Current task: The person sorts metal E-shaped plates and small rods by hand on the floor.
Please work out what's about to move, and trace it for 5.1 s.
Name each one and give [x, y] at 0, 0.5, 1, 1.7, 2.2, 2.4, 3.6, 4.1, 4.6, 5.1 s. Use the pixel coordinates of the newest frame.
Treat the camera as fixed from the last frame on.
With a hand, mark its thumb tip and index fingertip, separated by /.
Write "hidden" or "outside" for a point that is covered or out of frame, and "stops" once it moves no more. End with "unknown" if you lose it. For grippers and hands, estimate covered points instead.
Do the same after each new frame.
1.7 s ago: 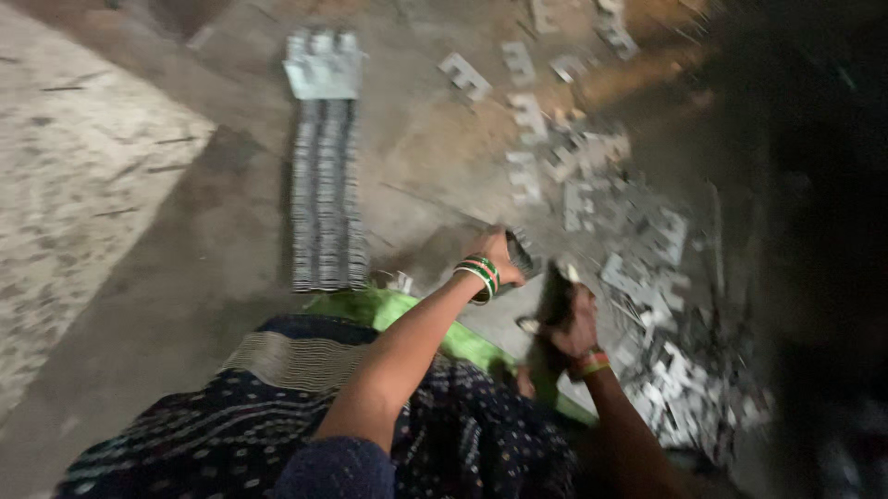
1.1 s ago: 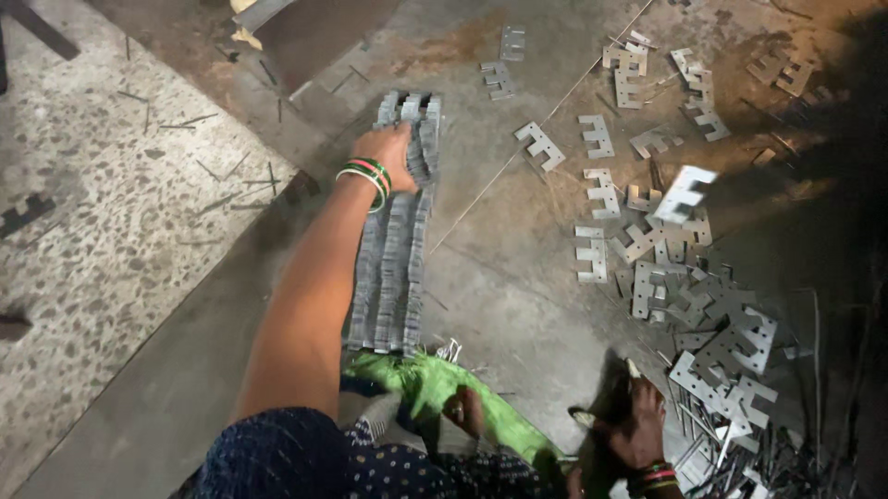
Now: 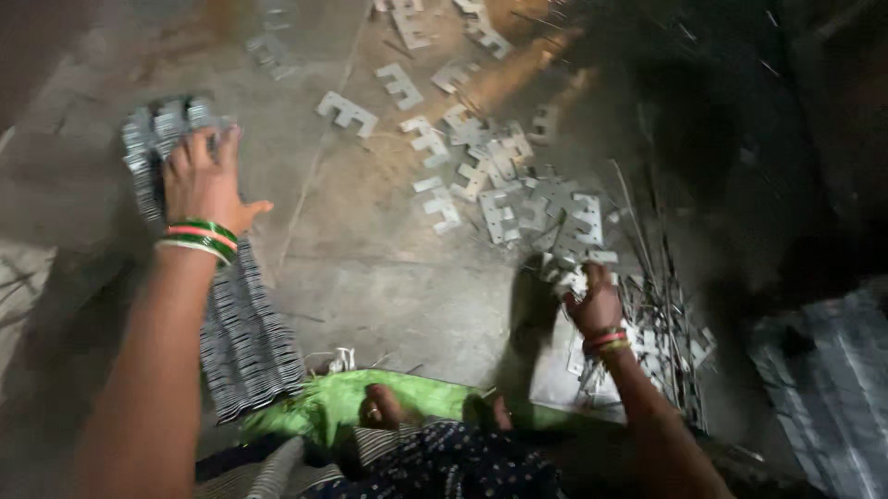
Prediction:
thick bundle of E-shaped plates: [187, 187] [199, 214] stops
small stack of E-shaped plates: hidden hidden [451, 274] [458, 296] [478, 306] [485, 310] [488, 334] [485, 324] [481, 329] [481, 332]
left hand: [273, 215]/[242, 132] [450, 254]/[429, 191] [454, 299]/[442, 241] [464, 294]/[453, 285] [470, 278]/[472, 275] [492, 299]/[486, 283] [484, 302]/[494, 312] [486, 310]/[495, 301] [464, 292]/[496, 302] [475, 297]/[495, 308]
right hand: [568, 293]/[584, 265] [585, 274]/[583, 239] [556, 281]/[566, 272] [514, 300]/[517, 289] [558, 298]/[546, 280] [551, 318]/[541, 298] [572, 314]/[572, 306] [574, 329]/[573, 298] stops

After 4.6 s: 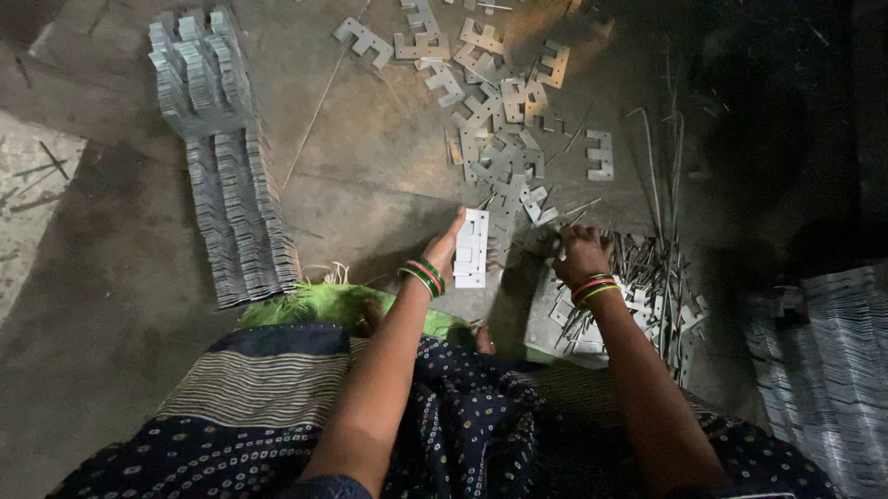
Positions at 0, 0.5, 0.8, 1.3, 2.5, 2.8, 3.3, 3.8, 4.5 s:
small stack of E-shaped plates: [472, 248] [471, 251] [468, 257] [465, 249] [460, 247] [460, 247] [460, 245] [457, 251] [449, 254]
left hand: [461, 210]/[489, 226] [470, 216]/[487, 231] [468, 223]/[483, 239] [452, 213]/[456, 231] [432, 204]/[470, 220] [444, 209]/[480, 227] [442, 210]/[462, 225] [465, 237]/[468, 233] [457, 235]/[465, 237]
right hand: [553, 264]/[557, 237] [558, 266]/[563, 236] [551, 274]/[564, 244] [513, 207]/[526, 187] [524, 232]/[535, 224] [530, 254]/[549, 241] [516, 248]/[529, 232] [524, 267]/[509, 245] [500, 229]/[500, 216]

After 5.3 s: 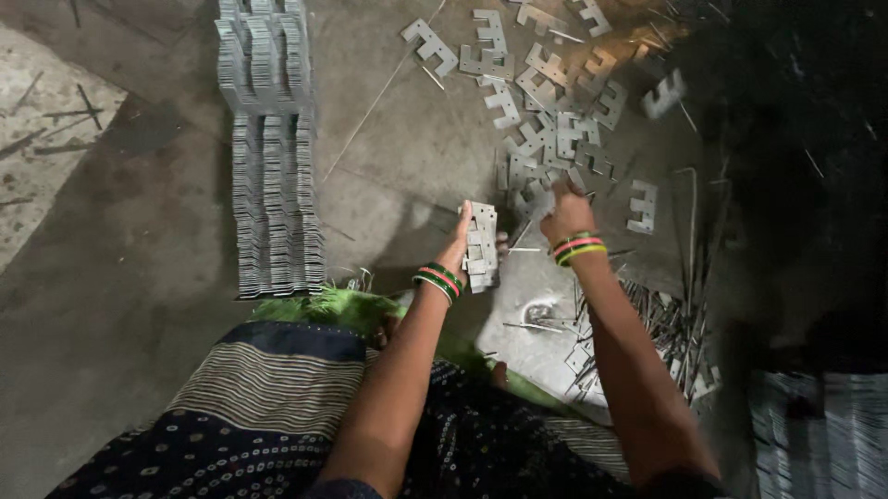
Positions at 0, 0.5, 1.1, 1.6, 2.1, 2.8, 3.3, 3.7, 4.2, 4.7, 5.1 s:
small stack of E-shaped plates: [481, 247] [485, 250] [492, 250] [503, 250] [489, 251] [497, 248] [497, 252] [490, 248] [496, 241] [504, 250] [497, 245]
E-shaped metal plate: [642, 207] [642, 207] [642, 207] [642, 207] [642, 207] [642, 207] [642, 207] [642, 207] [642, 207] [642, 207] [651, 188]
left hand: [466, 205]/[495, 223] [465, 203]/[502, 228] [487, 210]/[486, 224] [508, 237]/[508, 231] [503, 230]/[505, 229] [499, 211]/[511, 225] [486, 205]/[515, 224] [490, 209]/[507, 225] [502, 208]/[516, 222] [509, 215]/[516, 227] [502, 211]/[515, 223]
right hand: [549, 216]/[553, 188] [554, 279]/[549, 247] [556, 243]/[553, 231] [544, 255]/[550, 249] [538, 259]/[556, 255] [554, 294]/[568, 283] [564, 258]/[570, 235] [561, 245]/[555, 223] [589, 256]/[586, 235] [601, 253]/[587, 227] [641, 201]/[666, 197]

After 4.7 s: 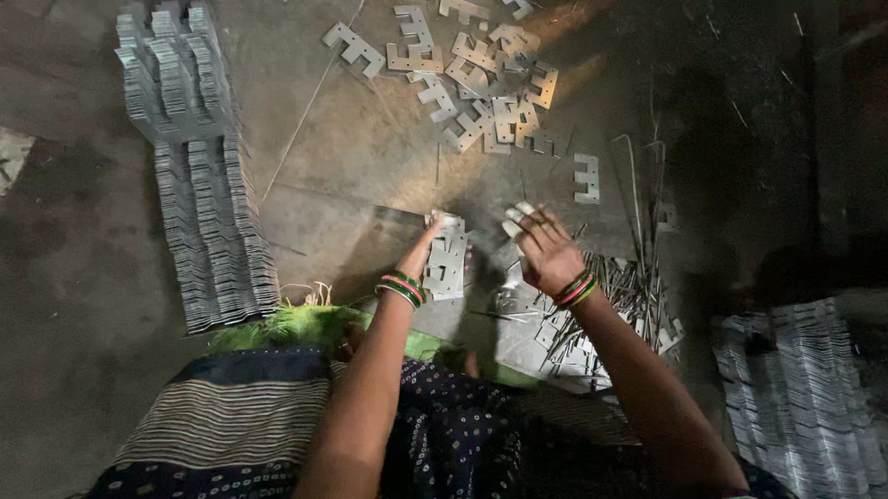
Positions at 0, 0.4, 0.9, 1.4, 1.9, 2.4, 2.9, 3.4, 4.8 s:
small stack of E-shaped plates: [445, 255] [436, 252] [420, 240] [424, 239] [429, 223] [441, 224] [444, 223] [444, 223] [434, 225]
long hooked metal rods: [645, 216] [645, 216] [645, 216] [645, 216] [650, 223] [643, 218] [665, 200] [641, 191] outside
E-shaped metal plate: [587, 179] [582, 166] [529, 191] hidden hidden hidden hidden hidden hidden
left hand: [442, 219]/[454, 229] [434, 217]/[451, 226] [416, 204]/[436, 217] [432, 217]/[442, 218] [436, 241]/[422, 212] [440, 249]/[425, 204] [444, 249]/[428, 203] [442, 247]/[427, 201] [424, 230]/[420, 209]
right hand: [537, 242]/[518, 219] [576, 181]/[599, 172] [539, 202]/[546, 189] [481, 284]/[480, 264] [646, 300]/[668, 290] [644, 295]/[674, 292] [673, 277]/[690, 282] [675, 272]/[694, 272] [402, 67]/[417, 45]

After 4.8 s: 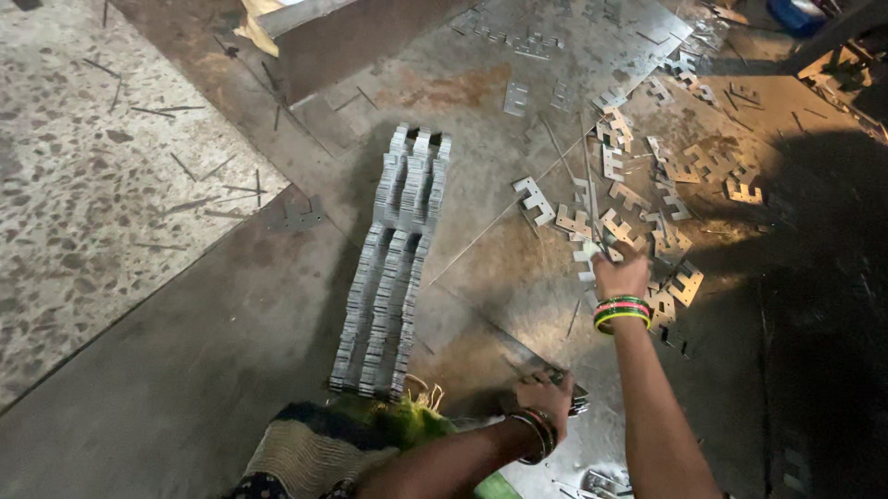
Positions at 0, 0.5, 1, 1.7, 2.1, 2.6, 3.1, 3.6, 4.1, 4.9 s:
long hooked metal rods: [586, 187] [578, 169] [601, 124] [694, 239] [698, 193] [695, 267] [618, 191] [557, 224] [666, 335] [648, 288]
heap of loose E-shaped plates: [631, 229] [631, 229] [631, 229] [625, 242] [621, 239] [638, 247] [632, 239] [628, 240] [644, 260] [654, 265]
left hand: [557, 396]/[559, 373] [554, 419]/[563, 376] [551, 418]/[567, 374] [554, 410]/[563, 376] [548, 409]/[563, 370] [551, 417]/[566, 376] stops
right hand: [598, 256]/[614, 244] [594, 222]/[602, 210] [599, 164]/[609, 163] [707, 330]/[715, 319] [677, 236]/[681, 242] [705, 368]/[716, 362] [618, 263]/[643, 253] [600, 306]/[614, 288] [729, 436]/[738, 421] [657, 363]/[675, 361]

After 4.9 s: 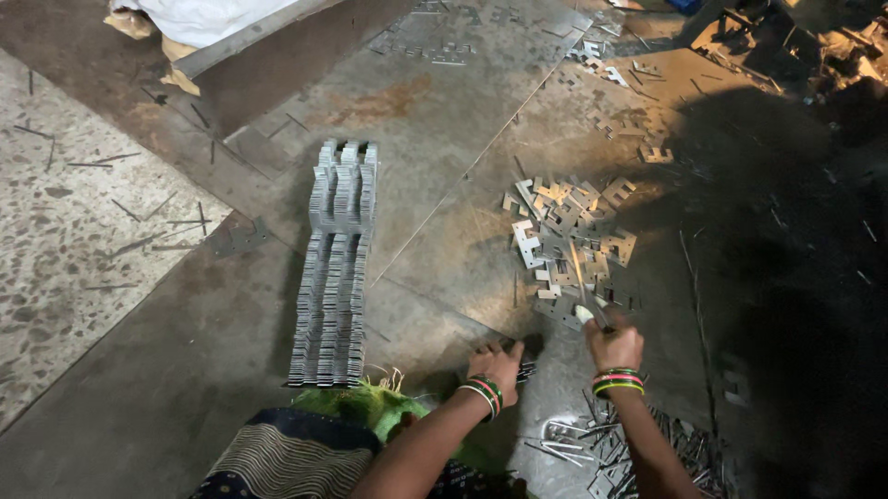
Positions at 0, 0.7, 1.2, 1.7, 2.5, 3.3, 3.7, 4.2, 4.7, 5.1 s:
small stack of E-shaped plates: [522, 366] [525, 367] [526, 364] [526, 364] [531, 365] [502, 356] [487, 355] stops
long hooked metal rods: [569, 256] [627, 233] [611, 241] [630, 321] [666, 345] [731, 414] [722, 389] [710, 358] stops
heap of loose E-shaped plates: [572, 236] [568, 240] [573, 235] [569, 263] [565, 300] stops
left hand: [506, 388]/[515, 346] [508, 394]/[518, 347] [508, 389]/[517, 346] [511, 389]/[519, 345] [516, 392]/[523, 344] [520, 343]/[518, 346] [493, 331]/[494, 330] [486, 331]/[493, 333] [463, 315]/[495, 334] [481, 321]/[487, 320]
right hand: [589, 323]/[605, 319] [632, 312]/[643, 308] [596, 291]/[596, 290] [639, 394]/[647, 395] [681, 415]/[682, 407] [690, 469]/[709, 453] [600, 384]/[610, 368] [565, 335]/[574, 328] [521, 363]/[527, 339] [555, 356]/[555, 338]

